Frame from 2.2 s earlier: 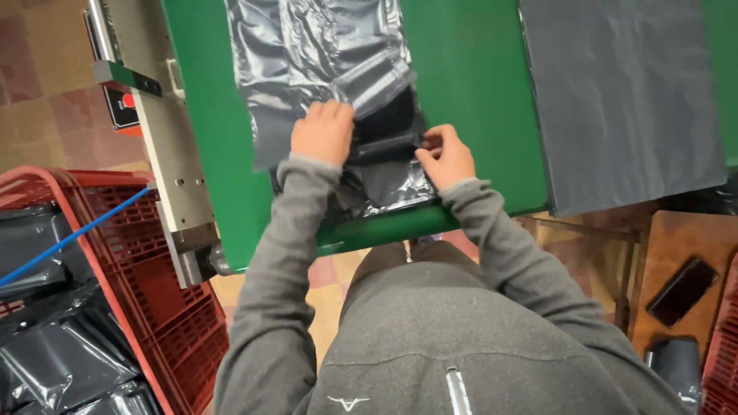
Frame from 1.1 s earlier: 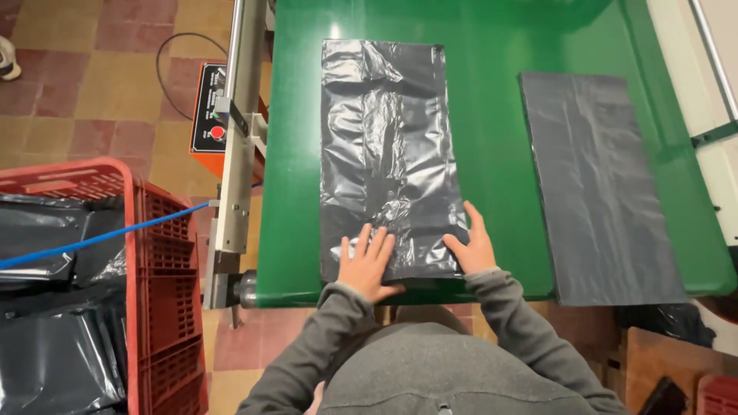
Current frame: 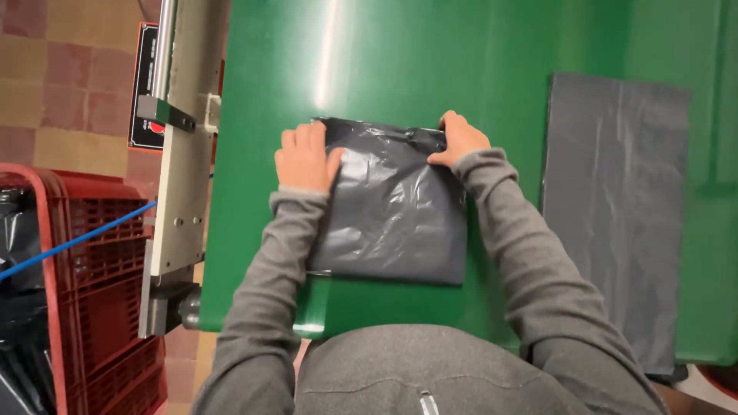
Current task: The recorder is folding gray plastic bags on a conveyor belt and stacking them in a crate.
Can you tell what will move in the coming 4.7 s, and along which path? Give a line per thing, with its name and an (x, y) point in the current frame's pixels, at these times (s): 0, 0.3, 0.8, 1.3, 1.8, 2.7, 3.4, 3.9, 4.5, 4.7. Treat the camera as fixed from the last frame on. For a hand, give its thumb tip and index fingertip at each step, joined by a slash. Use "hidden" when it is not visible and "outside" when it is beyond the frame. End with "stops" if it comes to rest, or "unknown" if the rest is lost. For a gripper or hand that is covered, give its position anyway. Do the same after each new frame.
glossy gray plastic bag stack: (390, 202) (383, 218) (371, 269) (403, 253) (417, 243) (410, 238) stops
matte gray plastic bag stack: (615, 213) (615, 213) (615, 213) (615, 213) (615, 213) (596, 228) (544, 200) (550, 224) (573, 233) (589, 268)
left hand: (349, 157)/(330, 138) (316, 175)/(357, 179) (316, 288)/(297, 252) (382, 240)/(381, 255) (392, 212)/(372, 214) (571, 342)/(566, 332) (522, 122)/(502, 114) (506, 167)/(528, 179) (522, 268)/(524, 259) (568, 296)/(559, 291)
right hand: (430, 157)/(443, 120) (432, 189)/(428, 178) (421, 297)/(413, 290) (393, 298)/(394, 282) (432, 261)/(429, 254) (649, 357)/(645, 339) (624, 146)/(634, 126) (647, 211)/(653, 200) (587, 299)/(597, 269) (561, 317)/(564, 296)

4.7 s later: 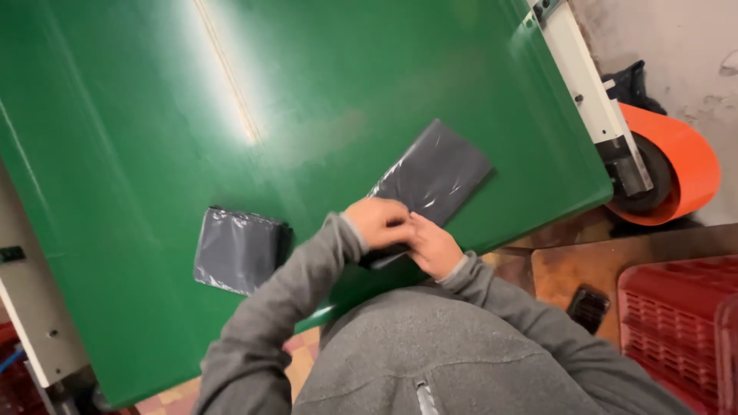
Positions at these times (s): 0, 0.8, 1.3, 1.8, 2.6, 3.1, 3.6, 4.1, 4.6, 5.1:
glossy gray plastic bag stack: (240, 250) (240, 250) (259, 277) (279, 287) outside outside hidden hidden hidden hidden
matte gray plastic bag stack: (429, 184) (412, 198) (264, 229) (281, 265) outside outside hidden hidden hidden hidden
glossy gray plastic bag stack: hidden hidden hidden hidden hidden hidden (254, 239) (130, 279) (124, 246) (161, 276)
left hand: (401, 226)/(398, 225) (363, 231)/(351, 220) (232, 234)/(206, 228) (278, 282)/(271, 261) outside/(536, 413) (427, 349)/(430, 340) (419, 369)/(419, 353) (265, 331)/(219, 311) (246, 306)/(243, 303) (193, 373)/(191, 356)
right hand: (411, 248)/(396, 229) (420, 208)/(427, 188) (269, 254)/(283, 221) (292, 300)/(297, 254) outside outside unknown

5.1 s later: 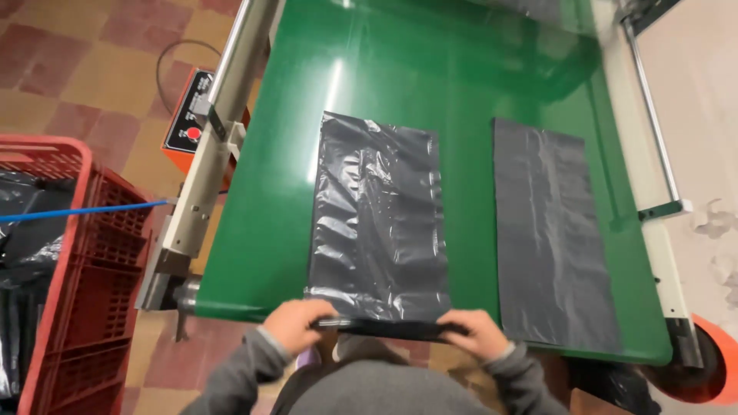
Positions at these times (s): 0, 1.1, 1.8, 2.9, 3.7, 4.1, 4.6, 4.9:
glossy gray plastic bag stack: (378, 225) (376, 186) (370, 213) (412, 241) (414, 233) stops
matte gray plastic bag stack: (551, 231) (551, 231) (551, 231) (551, 231) (552, 232) (537, 249) (501, 232) (514, 237)
left hand: (323, 325)/(333, 307) (377, 161)/(374, 160) (307, 172)/(320, 181) (393, 223)/(378, 219) (518, 316)/(531, 308) (536, 291)/(528, 289) (492, 176)/(478, 170) (531, 203)/(523, 185)
right hand: (446, 327)/(443, 315) (405, 151)/(406, 138) (405, 234)/(402, 228) (427, 263)/(418, 263) (537, 339)/(556, 311) (631, 326)/(634, 315) (564, 192)/(572, 185) (556, 198)/(562, 186)

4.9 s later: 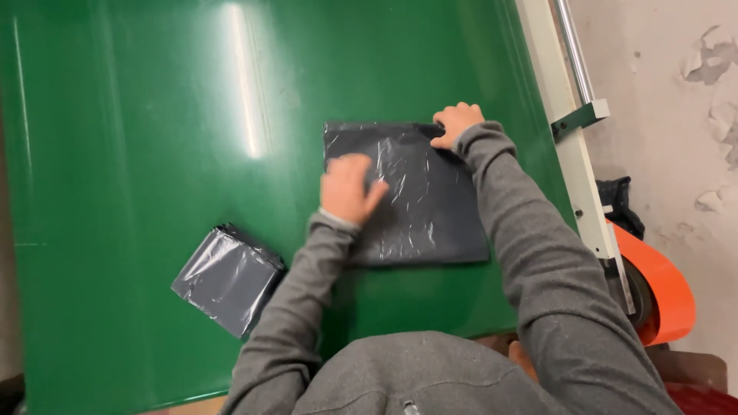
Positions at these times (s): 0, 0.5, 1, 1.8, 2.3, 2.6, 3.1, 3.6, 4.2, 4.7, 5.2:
glossy gray plastic bag stack: (228, 279) (228, 279) (228, 279) (228, 279) (228, 279) (228, 279) (238, 297) (345, 414) outside outside hidden
matte gray plastic bag stack: (413, 194) (400, 234) (403, 237) (434, 250) (450, 264) (287, 264) (264, 262) (339, 358) outside outside hidden
left hand: (378, 175)/(364, 155) (320, 213)/(322, 198) (372, 290)/(372, 285) (406, 214)/(405, 241) (402, 266)/(401, 258) (235, 281)/(221, 268) (232, 257)/(217, 242) (332, 395)/(347, 389) outside/(455, 410) (376, 388)/(377, 374) (335, 412)/(329, 394)
right hand: (433, 142)/(438, 122) (446, 267)/(440, 256) (391, 306)/(384, 280) (442, 286)/(440, 270) (444, 288)/(452, 275) (298, 298)/(307, 271) (256, 292)/(282, 261) (356, 411)/(373, 392) outside outside (690, 331)/(670, 318)

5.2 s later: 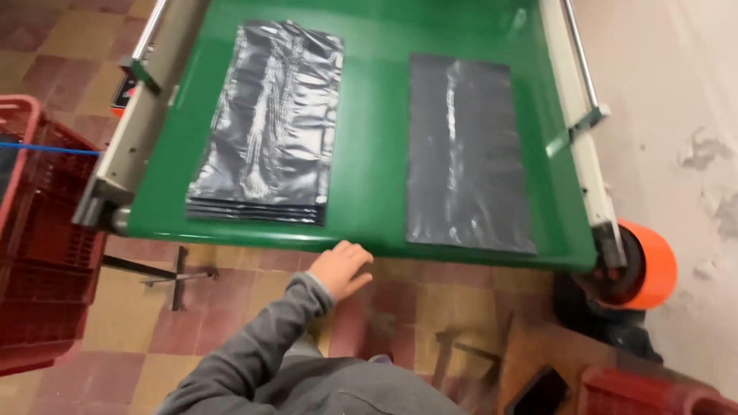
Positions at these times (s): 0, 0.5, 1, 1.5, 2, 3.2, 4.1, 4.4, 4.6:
glossy gray plastic bag stack: (273, 121) (238, 115) (213, 109) (235, 114) (292, 97) (278, 111) (290, 142) (308, 163) (308, 161)
left hand: (367, 275)/(366, 258) (283, 238)/(276, 198) (280, 211)/(280, 207) (216, 223)/(221, 208) (259, 70)/(255, 67) (262, 116)/(255, 100) (263, 171)/(268, 174) (282, 147)/(279, 158) (291, 146)/(278, 148)
right hand: (679, 309)/(661, 299) (347, 189)/(345, 182) (290, 217)/(290, 170) (320, 232)/(310, 220) (338, 75)/(343, 68) (302, 147)/(304, 134) (265, 191)/(264, 168) (320, 190)/(321, 186) (324, 189)/(327, 189)

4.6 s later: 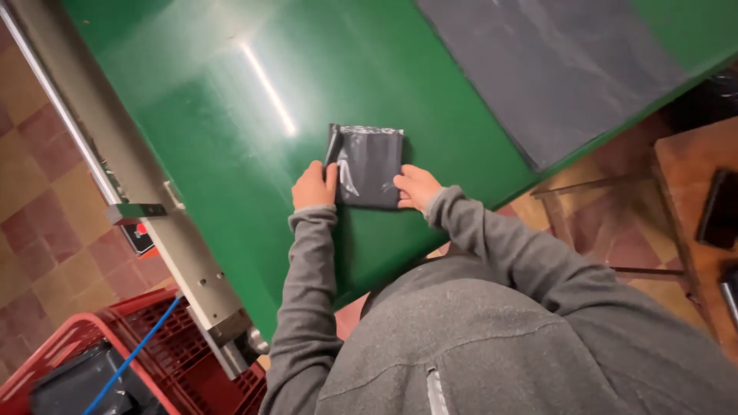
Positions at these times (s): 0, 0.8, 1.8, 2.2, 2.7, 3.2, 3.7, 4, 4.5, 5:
glossy gray plastic bag stack: (368, 167) (355, 170) (355, 170) (355, 170) (355, 170) (355, 170) (355, 170) (355, 170) (373, 184) (390, 176)
matte gray plastic bag stack: (548, 52) (538, 21) (486, 49) (496, 35) (524, 57) (524, 58) (519, 63) (546, 53) (368, 160) (393, 161)
left hand: (337, 165)/(324, 175) (557, 143)/(556, 130) (420, 34)/(406, 48) (448, 18)/(422, 16) (460, 71)/(437, 70) (508, 117)/(499, 116) (493, 53)/(480, 59) (508, 62)/(497, 58) (338, 160)/(309, 156) (378, 160)/(364, 145)
right hand: (400, 179)/(398, 175) (652, 112)/(639, 91) outside outside (583, 55)/(577, 46) (528, 122)/(516, 89) (549, 79)/(547, 78) (558, 70)/(562, 54) (382, 162)/(388, 135) (390, 161)/(391, 106)

